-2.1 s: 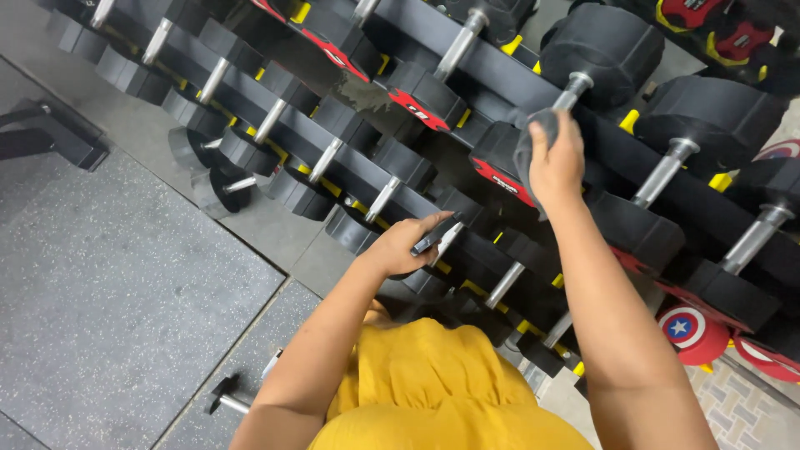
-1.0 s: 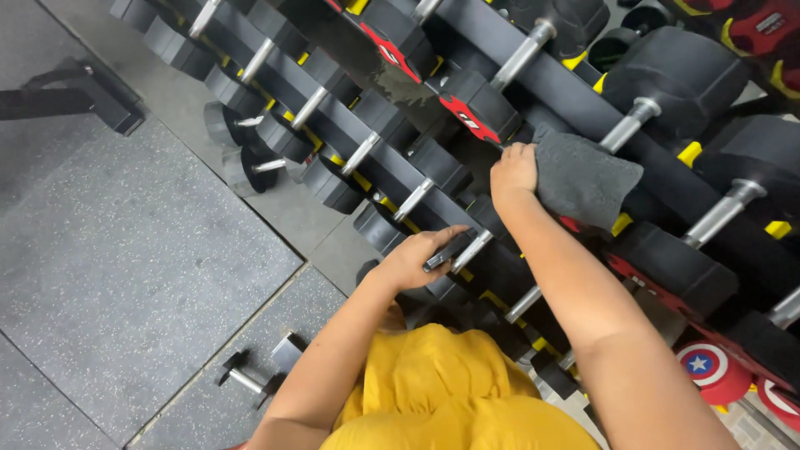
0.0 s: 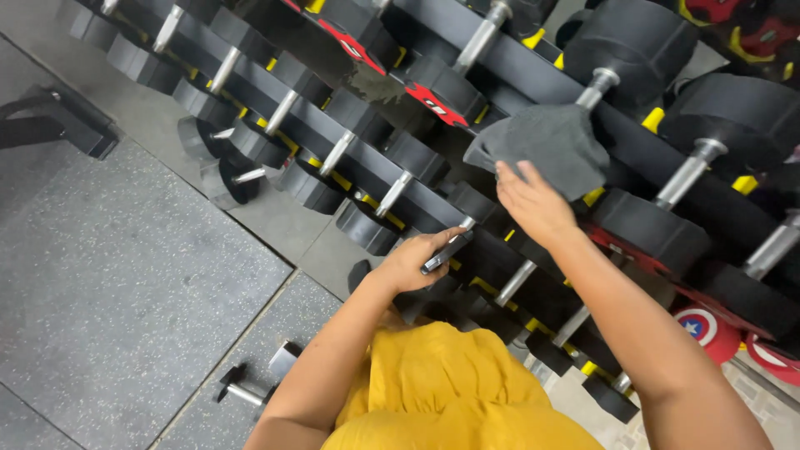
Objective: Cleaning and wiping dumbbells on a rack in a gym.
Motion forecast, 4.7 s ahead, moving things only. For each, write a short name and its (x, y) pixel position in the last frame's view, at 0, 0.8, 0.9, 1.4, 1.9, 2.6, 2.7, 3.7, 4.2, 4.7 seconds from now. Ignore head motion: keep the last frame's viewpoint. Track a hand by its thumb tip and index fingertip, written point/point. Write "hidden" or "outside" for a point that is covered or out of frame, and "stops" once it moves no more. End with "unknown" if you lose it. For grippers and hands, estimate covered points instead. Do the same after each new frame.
gray cleaning cloth: (544, 149) (517, 247) (537, 216) (540, 208) (526, 202) (544, 209) (559, 219) (553, 143) (566, 158) (555, 217)
black spray bottle: (444, 254) (454, 254) (453, 254) (451, 257) (453, 260) (467, 242) (471, 237) (458, 239) (478, 222) (501, 201)
left hand: (443, 267)/(464, 226) (453, 270)/(477, 230) (454, 269)/(477, 229) (450, 271)/(474, 235) (452, 273)/(476, 237) (465, 257)/(495, 213) (472, 251)/(497, 207) (470, 249)/(476, 209) (475, 238)/(506, 198) (494, 223)/(530, 185)
right hand: (515, 204)/(501, 182) (563, 231)/(549, 216) (577, 214)/(559, 194) (589, 207)/(584, 188) (586, 194)/(579, 170) (600, 202)/(584, 189) (628, 209)/(609, 197) (507, 121)/(528, 106) (535, 143)/(559, 114) (531, 243)/(558, 211)

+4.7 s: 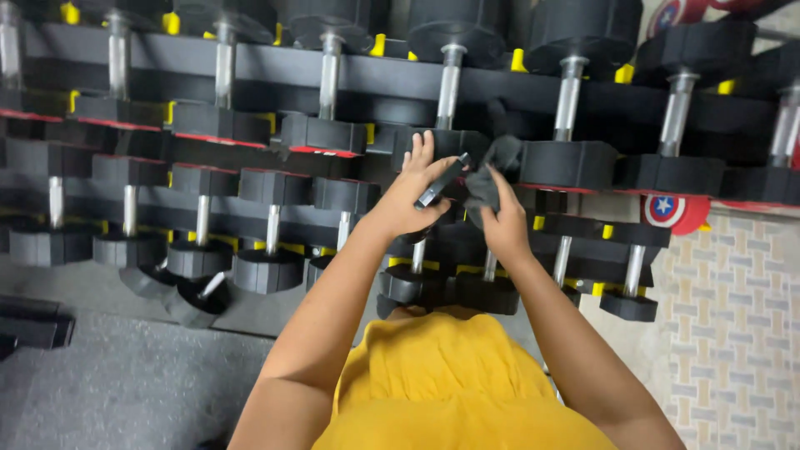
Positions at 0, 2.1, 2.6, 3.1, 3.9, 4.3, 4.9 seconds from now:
gray cleaning cloth: (492, 172) hidden outside (475, 10) (470, 1) (501, 28) (453, 24)
black spray bottle: (440, 184) (449, 169) (442, 190) (437, 191) (436, 193) (437, 190) (435, 197)
left hand: (444, 206)/(456, 158) (454, 188)/(457, 136) (445, 204)/(447, 153) (441, 205)/(442, 153) (441, 207)/(441, 155) stops

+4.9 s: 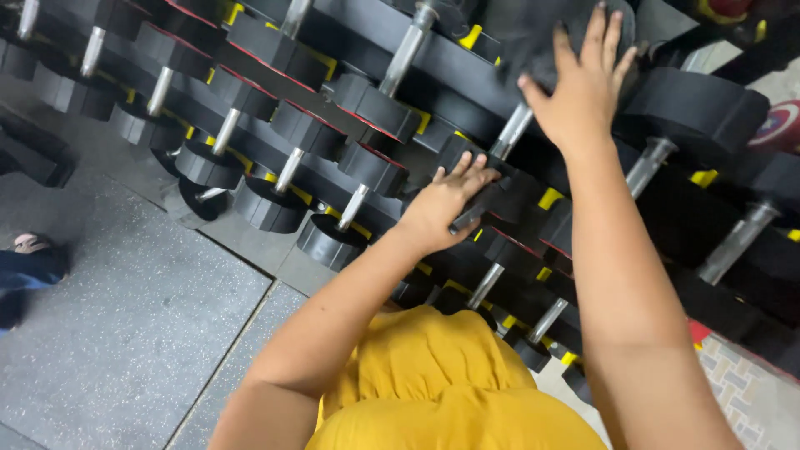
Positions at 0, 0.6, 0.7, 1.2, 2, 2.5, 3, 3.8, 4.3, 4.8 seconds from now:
gray cleaning cloth: (565, 44) (539, 59) (543, 50) (550, 44) (569, 37) (573, 7) (533, 21) (564, 99) (514, 100) (510, 101)
left hand: (472, 224)/(495, 173) (471, 226)/(491, 177) (470, 227)/(491, 176) (470, 223)/(492, 173) (479, 230)/(498, 178) (470, 242)/(497, 177) (477, 231)/(499, 174) (476, 226)/(497, 176) (475, 230)/(498, 178) (479, 233)/(506, 178)
right hand: (540, 72)/(577, 29) (494, 43)/outside (500, 28)/(526, 2) (553, 86)/(544, 45) (539, 50)/outside (498, 26)/(516, 16) (498, 73)/(499, 63) (567, 108)/(613, 94) (484, 123)/(532, 108) (514, 91)/(516, 91)

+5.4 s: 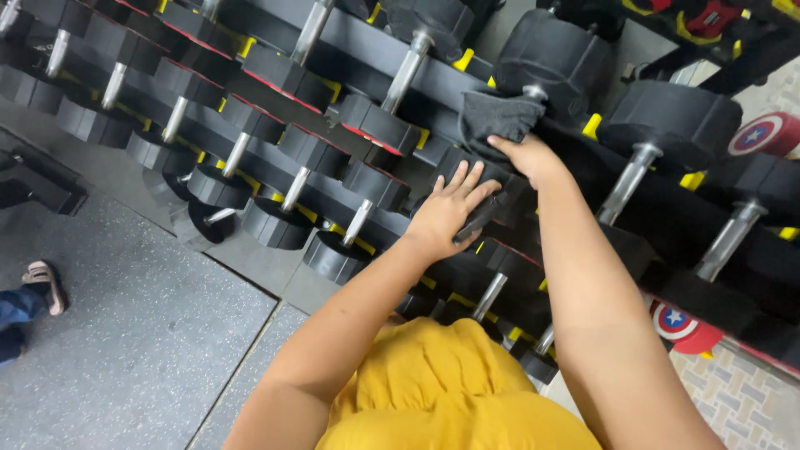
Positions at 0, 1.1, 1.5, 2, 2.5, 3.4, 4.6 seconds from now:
gray cleaning cloth: (496, 121) (588, 69) (582, 82) (502, 137) (499, 130) (490, 133) (422, 275)
black spray bottle: (475, 217) (477, 227) (480, 226) (482, 222) (486, 231) (472, 207) (363, 293)
left hand: (474, 232)/(497, 183) (473, 242)/(498, 187) (471, 243)/(499, 189) (477, 237)/(500, 183) (477, 248)/(502, 191) (467, 224)/(488, 173) (371, 307)/(377, 266)
right hand: (489, 140)/(493, 131) (553, 75)/(599, 53) (596, 81)/(588, 91) (494, 143)/(496, 138) (505, 117)/(518, 124) (500, 153)/(503, 144) (422, 269)/(429, 272)

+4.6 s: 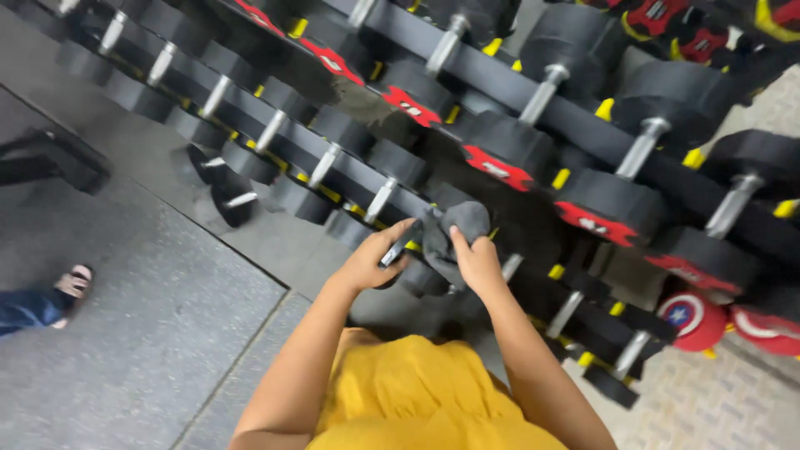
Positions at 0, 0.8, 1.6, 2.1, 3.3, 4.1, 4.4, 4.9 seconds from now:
gray cleaning cloth: (452, 238) (480, 283) (466, 267) (429, 265) (442, 280) (452, 245) (465, 243) (459, 210)
black spray bottle: (399, 245) (369, 261) (388, 269) (361, 249) (357, 253) (388, 237) (391, 214) (388, 209)
left hand: (406, 259)/(414, 219) (376, 272)/(393, 236) (392, 292)/(423, 268) (362, 263)/(390, 229) (358, 269)/(375, 230) (397, 247)/(390, 217) (401, 225)/(389, 198) (397, 219)/(385, 195)
right hand: (453, 229)/(458, 236) (518, 269)/(512, 268) (486, 270)/(473, 255) (447, 283)/(453, 259) (505, 268)/(480, 248) (510, 241)/(487, 227) (504, 236)/(482, 226) (484, 204)/(473, 194)

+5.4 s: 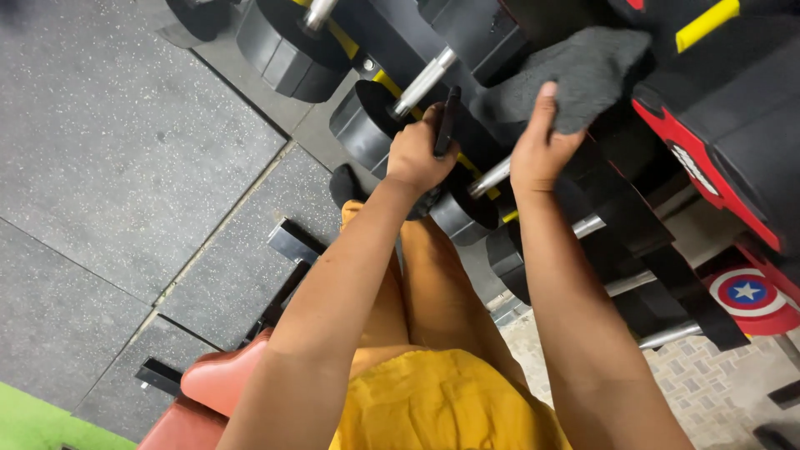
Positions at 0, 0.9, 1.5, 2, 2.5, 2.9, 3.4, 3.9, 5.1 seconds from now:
gray cleaning cloth: (569, 82) (497, 57) (522, 39) (498, 44) (509, 36) (517, 33) (531, 19) (509, 25) (514, 77)
black spray bottle: (445, 125) (400, 162) (405, 161) (414, 163) (422, 170) (421, 173) (397, 172) (405, 165) (412, 168)
left hand: (453, 146)/(440, 100) (416, 172)/(418, 120) (419, 173)/(422, 121) (424, 173)/(427, 121) (430, 179)/(432, 124) (429, 183)/(434, 131) (412, 180)/(407, 134) stops
right hand: (548, 92)/(568, 74) (488, 113)/(483, 64) (433, 28)/(447, 24) (476, 102)/(466, 42) (419, 4)/(436, 10) (483, 90)/(489, 42) (537, 13)/(526, 22) (501, 8)/outside (568, 36)/(540, 46)

